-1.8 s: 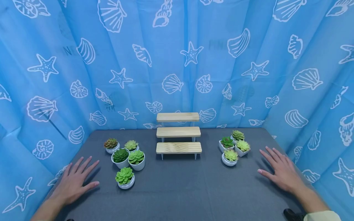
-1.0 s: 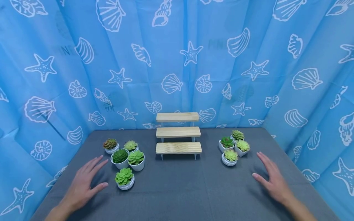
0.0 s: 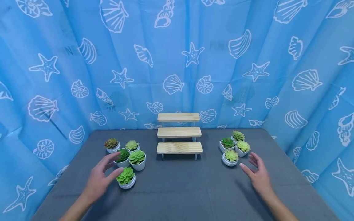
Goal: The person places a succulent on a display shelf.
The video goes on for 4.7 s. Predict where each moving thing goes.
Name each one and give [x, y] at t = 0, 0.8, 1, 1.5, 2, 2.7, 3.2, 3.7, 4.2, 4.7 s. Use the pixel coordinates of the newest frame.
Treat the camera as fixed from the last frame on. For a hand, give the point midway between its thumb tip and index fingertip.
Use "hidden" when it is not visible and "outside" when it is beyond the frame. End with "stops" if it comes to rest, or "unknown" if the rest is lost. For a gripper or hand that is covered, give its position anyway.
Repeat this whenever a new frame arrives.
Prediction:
pale green succulent in round white pot: [231, 158] [231, 158] [231, 158] [231, 158] [230, 157] [231, 158] [230, 159] [226, 154] [220, 142] [216, 124]
left hand: [125, 160] [147, 153] [151, 152] [161, 151] [164, 150] [163, 146] stops
right hand: [250, 158] [241, 154] [239, 155] [236, 156] [235, 157] [235, 158] [234, 159] [230, 154] [224, 142] [222, 125]

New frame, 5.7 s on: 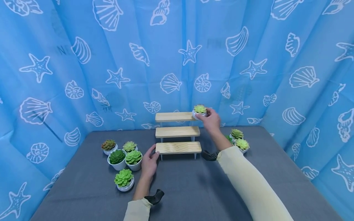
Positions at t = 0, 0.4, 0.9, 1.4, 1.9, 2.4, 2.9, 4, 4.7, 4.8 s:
pale green succulent in round white pot: [200, 112] [196, 111] [192, 111] stops
right hand: [204, 112] [201, 111] [197, 110] [197, 110] [203, 117] [207, 130] [210, 142] [231, 150] [233, 148] [233, 147]

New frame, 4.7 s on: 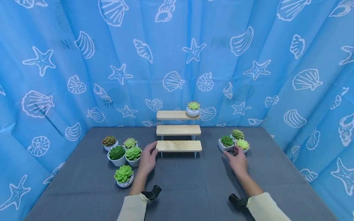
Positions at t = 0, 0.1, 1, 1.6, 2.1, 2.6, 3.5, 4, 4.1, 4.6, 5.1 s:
dark green succulent in square white pot: [226, 143] [226, 143] [226, 143] [220, 143] [216, 136] [209, 127] [192, 124] [188, 124] [187, 124] [183, 123] [181, 123]
right hand: [234, 148] [233, 147] [232, 145] [226, 144] [222, 137] [217, 129] [200, 125] [196, 126] [195, 125] [191, 125] [189, 125]

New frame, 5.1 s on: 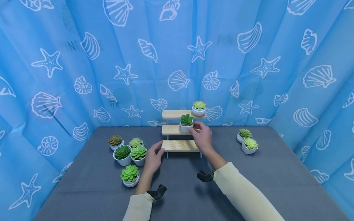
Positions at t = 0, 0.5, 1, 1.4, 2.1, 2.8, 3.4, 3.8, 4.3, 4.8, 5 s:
right hand: [194, 125] [195, 126] [207, 132] [213, 138] [231, 149] [255, 150] [262, 146] [258, 147] [256, 148] [253, 149] [250, 150]

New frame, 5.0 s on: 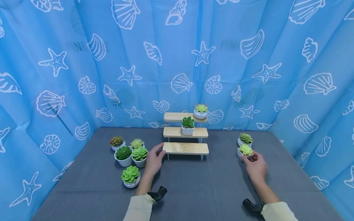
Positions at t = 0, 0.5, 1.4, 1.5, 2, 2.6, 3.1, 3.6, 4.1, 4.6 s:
yellow-green succulent in square white pot: [245, 152] [233, 148] [215, 131] [214, 131] [210, 129] [204, 127] stops
right hand: [251, 154] [239, 150] [223, 133] [223, 131] [217, 129] [212, 127] [210, 127] [211, 128] [221, 133] [234, 141]

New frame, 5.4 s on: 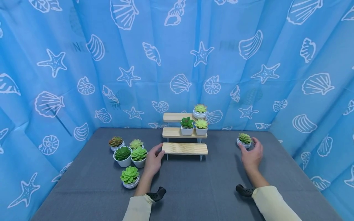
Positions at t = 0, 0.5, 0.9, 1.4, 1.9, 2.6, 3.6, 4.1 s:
olive green succulent in round white pot: [244, 141] [244, 141] [244, 141] [244, 141] [244, 142] [240, 146] [220, 146] [206, 146]
right hand: [250, 140] [252, 141] [251, 141] [250, 141] [250, 142] [246, 146] [224, 146] [211, 145]

